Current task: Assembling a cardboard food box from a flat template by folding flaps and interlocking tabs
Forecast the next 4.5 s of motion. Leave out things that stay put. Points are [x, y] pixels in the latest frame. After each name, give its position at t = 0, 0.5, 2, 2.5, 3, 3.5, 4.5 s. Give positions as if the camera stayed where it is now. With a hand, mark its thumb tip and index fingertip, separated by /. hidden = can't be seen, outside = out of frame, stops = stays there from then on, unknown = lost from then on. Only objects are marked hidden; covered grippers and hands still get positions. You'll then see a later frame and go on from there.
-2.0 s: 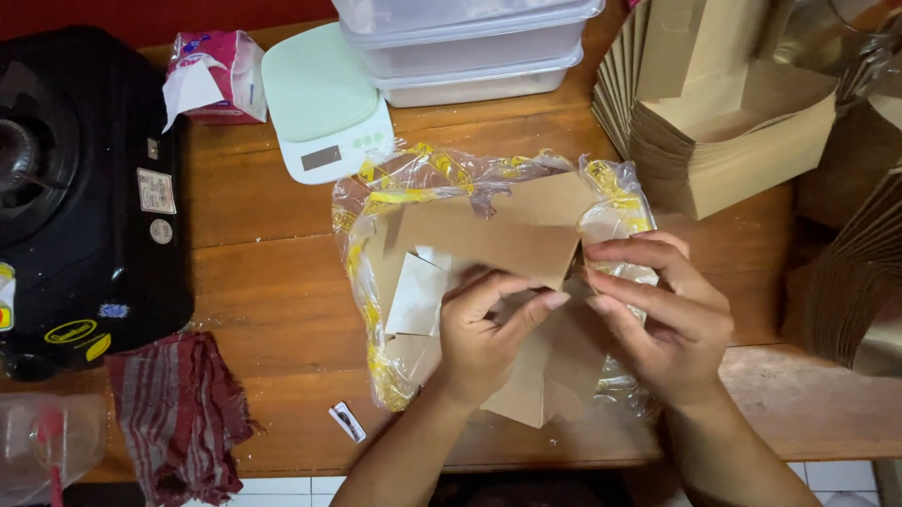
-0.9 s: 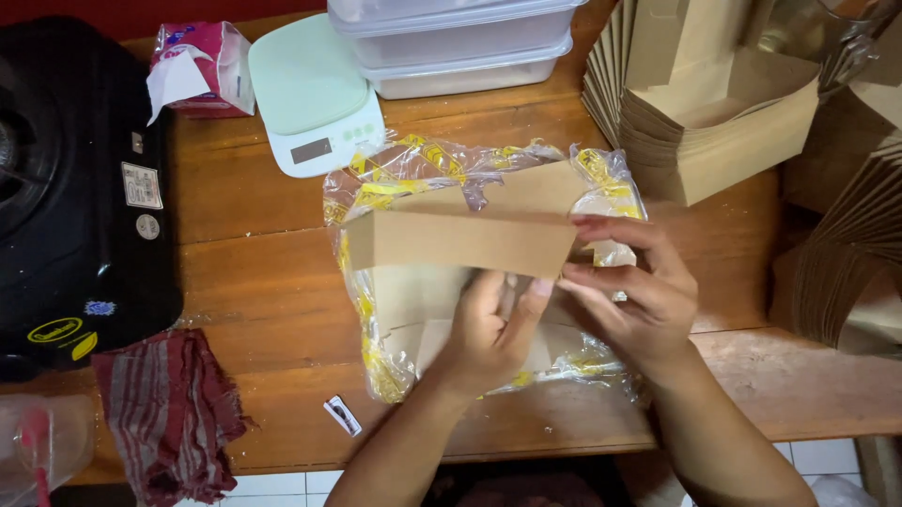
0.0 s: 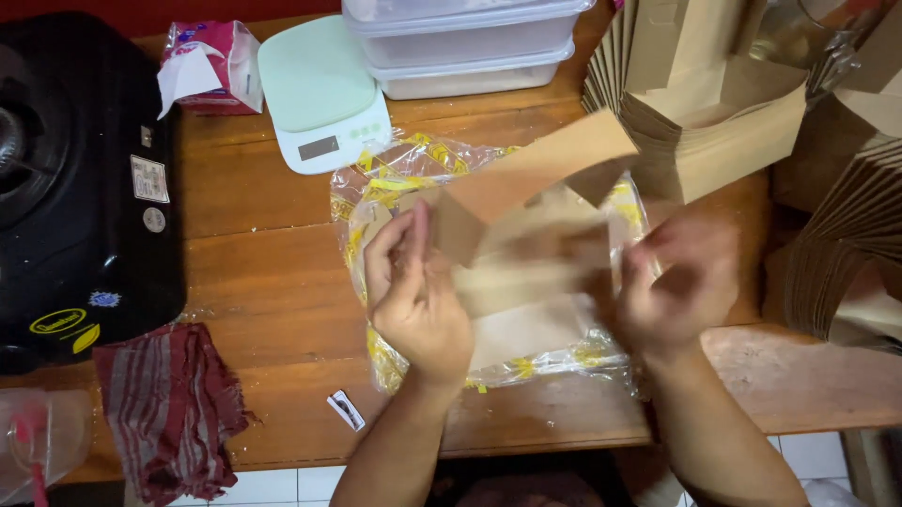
brown cardboard food box folded from a template: [528, 239] [599, 265] [602, 258] [599, 256] [600, 259] [578, 267] [517, 201]
left hand: [431, 241]/[415, 213] [546, 271]/[549, 267] [548, 271]/[543, 262] [563, 273]/[553, 266] [575, 274]/[564, 240] [502, 273]/[500, 218] [619, 311]/[574, 250]
right hand: [642, 239]/[656, 249] [587, 270]/[593, 266] [582, 270]/[582, 267] [572, 264]/[580, 256] [575, 261]/[571, 252] [590, 266]/[577, 242] [602, 225]/[590, 221]

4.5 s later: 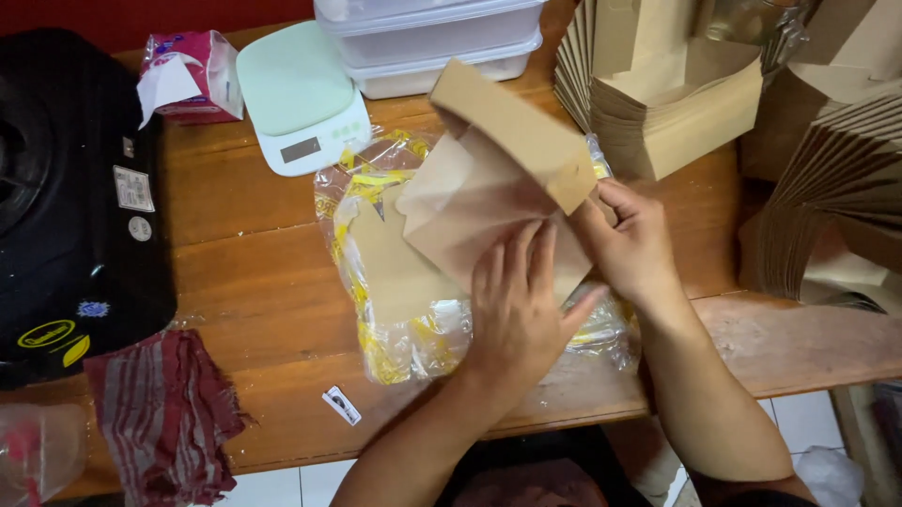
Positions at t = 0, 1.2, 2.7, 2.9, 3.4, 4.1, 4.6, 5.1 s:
brown cardboard food box folded from a template: [496, 183] [476, 208] [438, 213] [439, 214] [451, 203] [450, 204] [445, 241] [532, 311]
left hand: [600, 281]/[551, 224] [509, 270]/[513, 275] [485, 246]/[487, 238] [488, 255]/[500, 244] [506, 243]/[511, 216] [546, 253]/[539, 233] [535, 264]/[552, 233] [536, 290]/[547, 283]
right hand: [580, 202]/[568, 199] [544, 272]/[533, 276] [562, 275]/[539, 233] [555, 299]/[530, 243] [564, 310]/[551, 247] [551, 238]/[582, 216] [594, 242]/[561, 235] [573, 244]/[563, 229]

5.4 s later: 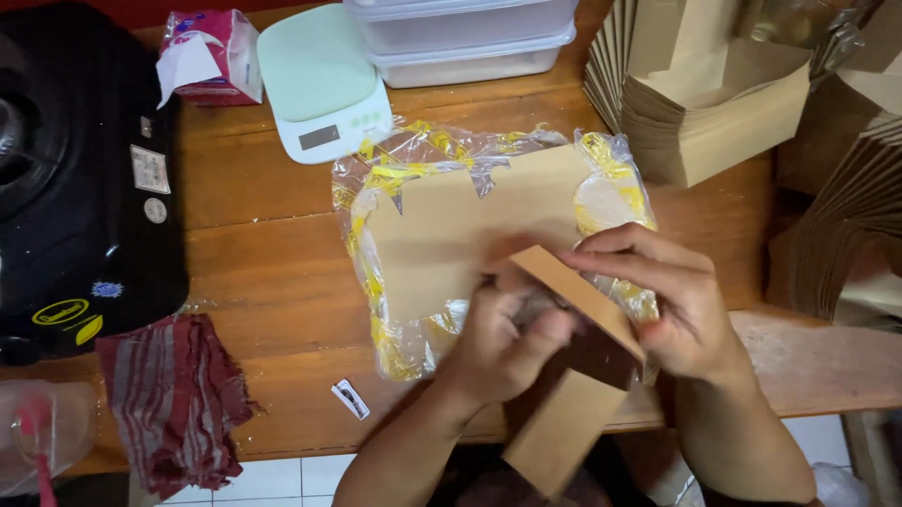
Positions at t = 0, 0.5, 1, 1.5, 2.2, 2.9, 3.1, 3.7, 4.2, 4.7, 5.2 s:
brown cardboard food box folded from a template: [571, 345] [518, 328] [504, 282] [478, 244] [475, 240] [478, 252] [465, 238] [481, 231] [488, 234] [491, 233] [514, 237]
left hand: [562, 319]/[574, 315] [474, 318]/[457, 256] [522, 270]/[530, 250] [515, 284]/[531, 254] [532, 283]/[545, 254] [545, 322]/[540, 287] [556, 293]/[544, 295] [539, 285]/[525, 289] [545, 285]/[533, 288] [552, 287]/[544, 263] [568, 306]/[566, 289]
right hand: [656, 331]/[571, 262] [582, 316]/[541, 287] [555, 270]/[563, 254] [554, 275]/[568, 261] [572, 252]/[579, 231] [508, 315]/[517, 263] [585, 245]/[580, 225] [553, 262]/[552, 223] [568, 260]/[553, 231] [573, 277]/[580, 227] [604, 280]/[591, 241]

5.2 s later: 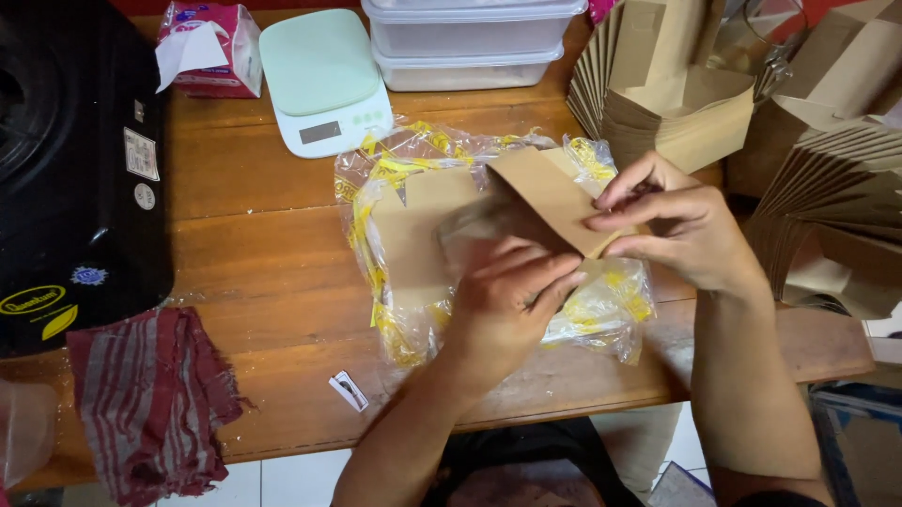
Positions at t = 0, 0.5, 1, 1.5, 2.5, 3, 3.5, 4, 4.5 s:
brown cardboard food box folded from a template: [528, 218] [539, 226] [539, 306] [543, 306] [542, 309] [531, 315] [590, 241] [489, 307] [486, 372]
stack of nested brown cardboard boxes: [662, 87] [662, 87] [662, 87] [662, 87] [662, 87] [662, 87] [662, 87] [695, 85] [687, 162]
left hand: [581, 278]/[580, 261] [563, 298]/[570, 291] [443, 277]/[442, 237] [483, 280]/[483, 238] [485, 281]/[486, 223] [491, 264]/[477, 224] [527, 176]/[513, 160] [441, 247]/[436, 241] [434, 294]/[431, 284]
right hand: [608, 257]/[597, 222] [606, 300]/[606, 284] [609, 255]/[614, 215] [581, 265]/[564, 234] [562, 254]/[539, 222] [555, 248]/[552, 205] [714, 189]/[747, 123] [659, 192]/[691, 166] [572, 280]/[615, 289]

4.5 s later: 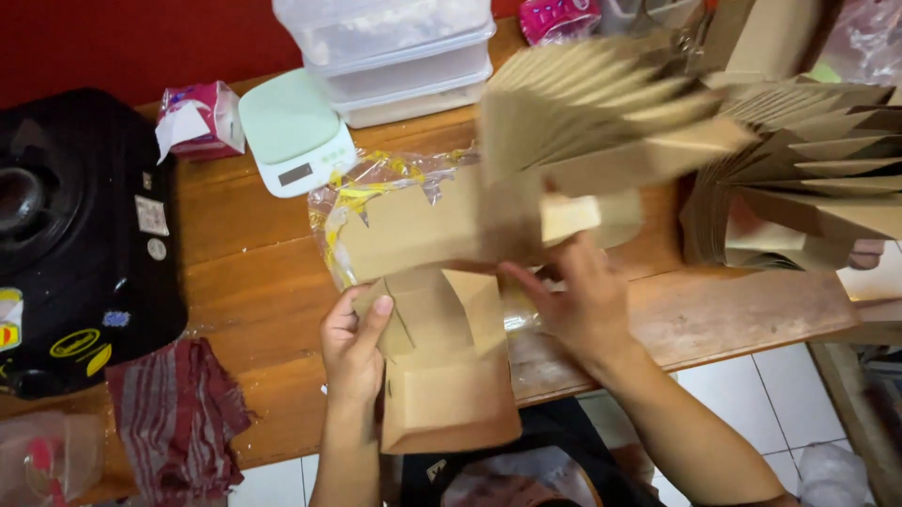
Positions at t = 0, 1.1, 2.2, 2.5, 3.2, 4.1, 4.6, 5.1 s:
stack of nested brown cardboard boxes: [585, 148] [484, 138] [515, 144] [542, 132] [571, 167] [571, 172] [545, 169] [574, 173]
brown cardboard food box with open lid: hidden [665, 154] [620, 173] [651, 238] [682, 218] [709, 199] [624, 200] [589, 226]
left hand: [385, 295]/[384, 287] [483, 204]/[464, 161] [468, 185]/[411, 147] [490, 174]/[431, 143] [529, 220]/[465, 183] [523, 228]/[458, 189] [525, 241]/[434, 194] [503, 239]/[497, 232]
right hand: [507, 268]/[544, 271] [699, 180]/[703, 189] [645, 175]/[659, 203] [624, 191]/[624, 202] [606, 226]/[608, 234] [619, 242]/[622, 252] [595, 228]/[603, 243] [601, 238]/[604, 264]

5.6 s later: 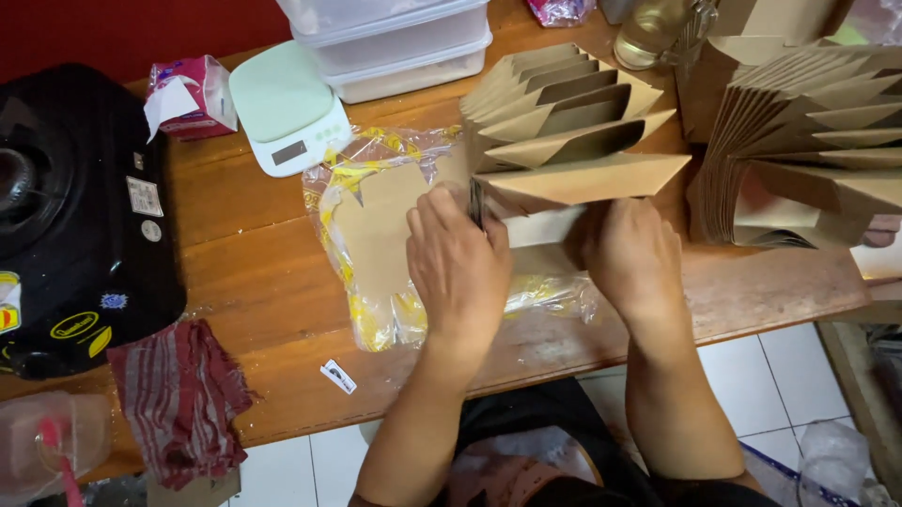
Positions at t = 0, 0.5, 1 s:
stack of nested brown cardboard boxes: [564, 148] [616, 122] outside
brown cardboard food box with open lid: [571, 204] [630, 226] [592, 24]
left hand: [487, 224]/[456, 195] [556, 189]/[515, 117] [535, 77]/[525, 60]
right hand: [602, 229]/[614, 229] [630, 181]/[642, 156] [617, 71]/[651, 18]

